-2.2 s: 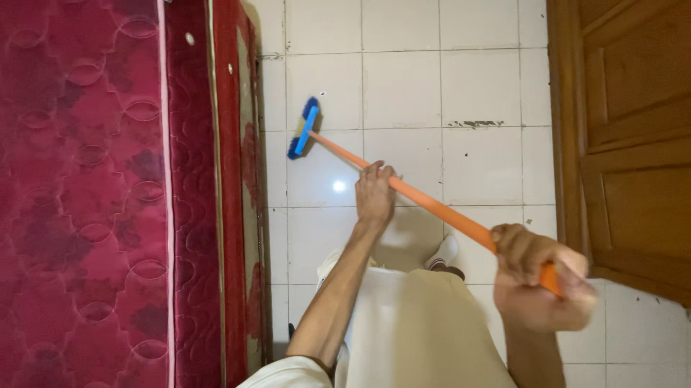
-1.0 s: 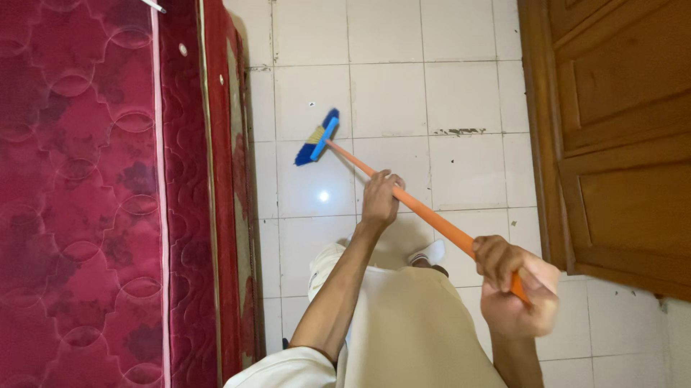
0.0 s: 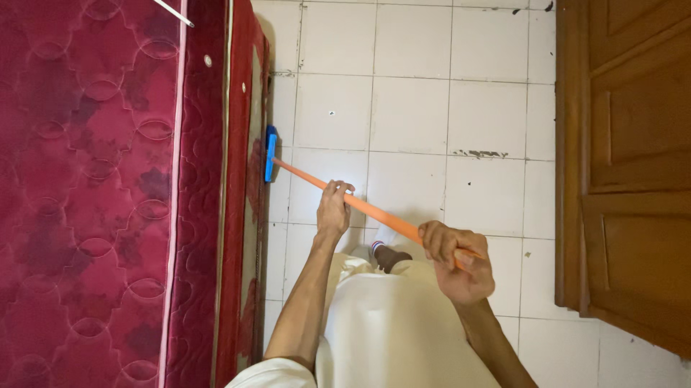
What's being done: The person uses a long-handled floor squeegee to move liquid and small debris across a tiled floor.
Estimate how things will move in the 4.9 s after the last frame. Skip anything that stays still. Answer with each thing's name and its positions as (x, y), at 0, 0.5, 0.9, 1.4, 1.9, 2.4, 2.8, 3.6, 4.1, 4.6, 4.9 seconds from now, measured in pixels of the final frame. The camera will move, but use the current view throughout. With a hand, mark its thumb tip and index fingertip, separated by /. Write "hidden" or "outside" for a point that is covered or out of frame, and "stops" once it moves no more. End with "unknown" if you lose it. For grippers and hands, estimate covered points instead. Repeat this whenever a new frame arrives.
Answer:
blue broom with orange handle: (360, 205) (379, 164) (446, 143) (450, 138) (361, 135) (387, 117) (442, 92) (357, 78) (351, 69) (409, 82) (449, 96)
left hand: (342, 203)/(350, 189) (364, 170)/(365, 157) (426, 148)/(432, 142) (437, 139)/(429, 136) (346, 146)/(346, 138) (378, 136)/(381, 126) (432, 113)/(430, 105) (346, 103)/(347, 90) (339, 94)/(342, 84) (399, 111)/(403, 98) (439, 123)/(440, 109)
right hand: (464, 260)/(455, 265) (492, 189)/(480, 206) (596, 192)/(570, 210) (659, 198)/(620, 218) (464, 149)/(457, 165) (507, 127)/(492, 148) (626, 106)/(580, 142) (473, 69)/(461, 95) (441, 52)/(428, 75) (543, 96)/(510, 128) (611, 138)/(565, 161)

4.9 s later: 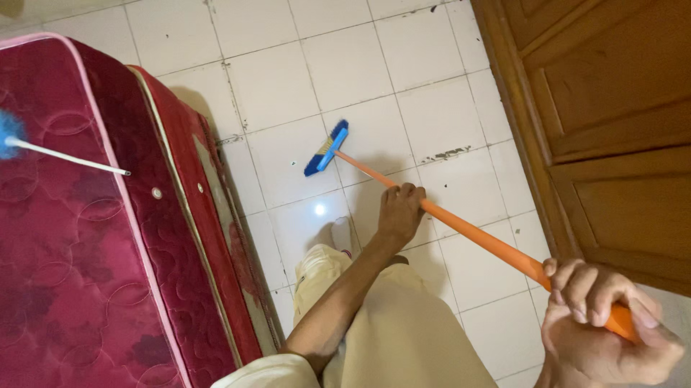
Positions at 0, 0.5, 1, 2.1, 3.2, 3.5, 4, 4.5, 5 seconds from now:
blue broom with orange handle: (436, 211) (372, 203) (304, 197) (430, 193) (334, 128) (376, 118) (448, 92) (393, 67) (291, 53)
left hand: (424, 208)/(421, 195) (366, 202)/(360, 192) (300, 195)/(298, 182) (427, 184)/(422, 180) (323, 146)/(321, 135) (359, 133)/(362, 126) (434, 108)/(429, 100) (386, 82)/(379, 78) (291, 79)/(286, 75)
right hand: (638, 316)/(596, 327) (538, 291)/(513, 300) (393, 242)/(387, 253) (580, 285)/(543, 304) (434, 118)/(430, 138) (510, 101)/(499, 124) (617, 98)/(595, 126) (562, 75)/(537, 107) (393, 13)/(392, 41)

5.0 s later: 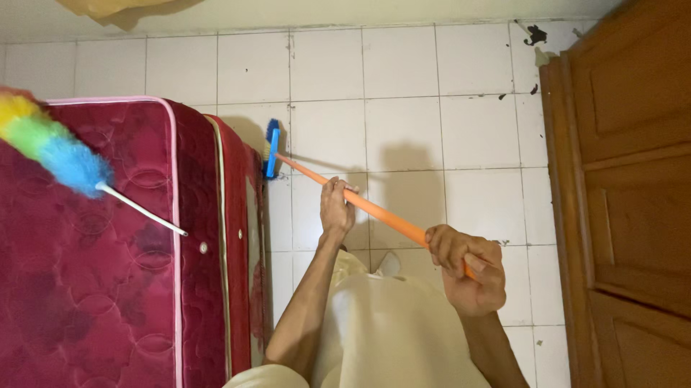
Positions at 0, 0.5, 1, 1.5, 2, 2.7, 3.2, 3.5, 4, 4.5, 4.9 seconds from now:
blue broom with orange handle: (362, 203) (375, 176) (401, 166) (325, 130) (290, 122) (372, 68) (342, 21) (288, 29) (270, 54) outside outside
left hand: (353, 194)/(350, 190) (376, 176)/(372, 172) (405, 166)/(397, 163) (335, 133)/(332, 129) (302, 138)/(298, 129) (383, 91)/(377, 90) (347, 51)/(344, 47) (289, 52)/(286, 49) (279, 94)/(278, 83) (332, 41)/(324, 37) (302, 33)/(300, 25)
right hand: (472, 262)/(464, 274) (444, 236)/(447, 247) (518, 233)/(486, 248) (430, 181)/(406, 202) (360, 126)/(354, 146) (472, 41)/(448, 79) outside/(449, 21) outside/(365, 25) outside/(325, 15) outside outside

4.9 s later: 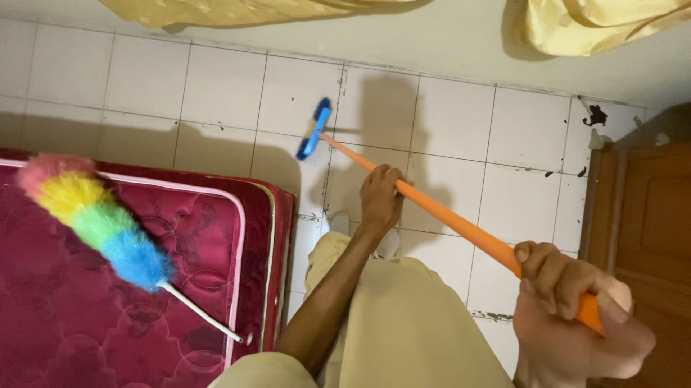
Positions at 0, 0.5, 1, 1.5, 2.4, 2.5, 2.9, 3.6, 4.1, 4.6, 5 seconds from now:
blue broom with orange handle: (416, 196) (350, 211) (410, 204) (373, 185) (393, 182) (408, 190) (426, 197) (406, 200) (512, 224) (501, 217) (481, 228)
left hand: (406, 190)/(406, 180) (351, 200)/(346, 198) (408, 195)/(402, 191) (372, 170)/(365, 169) (389, 177)/(388, 174) (410, 186)/(403, 183) (424, 189)/(414, 185) (398, 191)/(390, 190) (504, 219)/(491, 214) (469, 205)/(464, 200) (452, 218)/(449, 212)
right hand: (595, 299)/(579, 317) (440, 289)/(439, 297) (568, 309)/(524, 317) (505, 291)/(475, 302) (492, 259)/(471, 275) (526, 286)/(496, 297) (582, 343)/(531, 348) (519, 288)/(507, 293) (662, 379)/(635, 385) outside/(649, 359) (622, 341)/(599, 346)

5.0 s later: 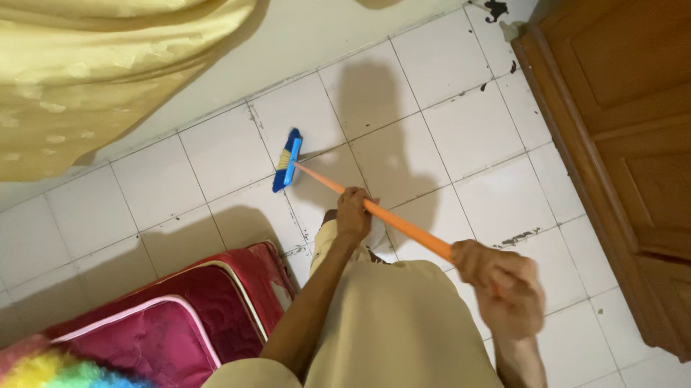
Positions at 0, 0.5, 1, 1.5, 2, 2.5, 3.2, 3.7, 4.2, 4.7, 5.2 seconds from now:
blue broom with orange handle: (379, 212) (483, 218) (482, 197) (358, 134) (380, 125) (435, 128) (373, 96) (438, 144) (463, 186) (399, 153) (451, 205)
left hand: (375, 204)/(369, 200) (475, 207)/(462, 205) (476, 190)/(460, 186) (350, 134)/(345, 129) (375, 133)/(374, 129) (437, 141)/(425, 136) (372, 108)/(366, 104) (434, 157)/(434, 157) (443, 199)/(446, 190) (390, 167)/(386, 160) (445, 213)/(439, 207)
right hand: (502, 280)/(495, 290) (690, 331)/(644, 362) outside/(661, 371) (434, 182)/(427, 192) (467, 169)/(446, 187) (572, 222)/(522, 244) (422, 134)/(412, 145) (542, 220)/(497, 234) outside/(550, 356) (496, 229)/(465, 249) (571, 324)/(543, 317)

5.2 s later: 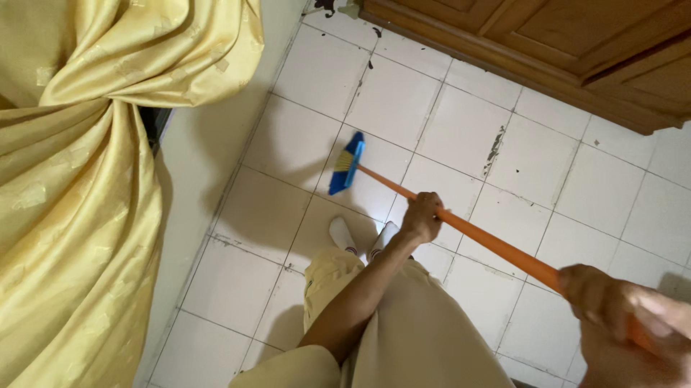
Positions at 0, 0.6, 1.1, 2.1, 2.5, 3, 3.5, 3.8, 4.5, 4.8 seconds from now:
blue broom with orange handle: (455, 221) (462, 213) (360, 188) (465, 101) (542, 91) (513, 72) (393, 29) (391, 32) (491, 57) (506, 59)
left hand: (447, 211)/(439, 210) (450, 213)/(445, 201) (343, 185)/(347, 178) (430, 119)/(431, 114) (506, 110)/(499, 111) (479, 97)/(470, 93) (368, 66)/(364, 57) (378, 62)/(370, 60) (471, 86)/(458, 88) (488, 84)/(474, 81)
right hand: (646, 300)/(617, 295) outside/(660, 345) (481, 250)/(468, 258) (628, 104)/(612, 125) outside outside/(689, 129) outside/(505, 27) (498, 9)/(490, 25) (675, 60)/(651, 32) outside/(651, 124)

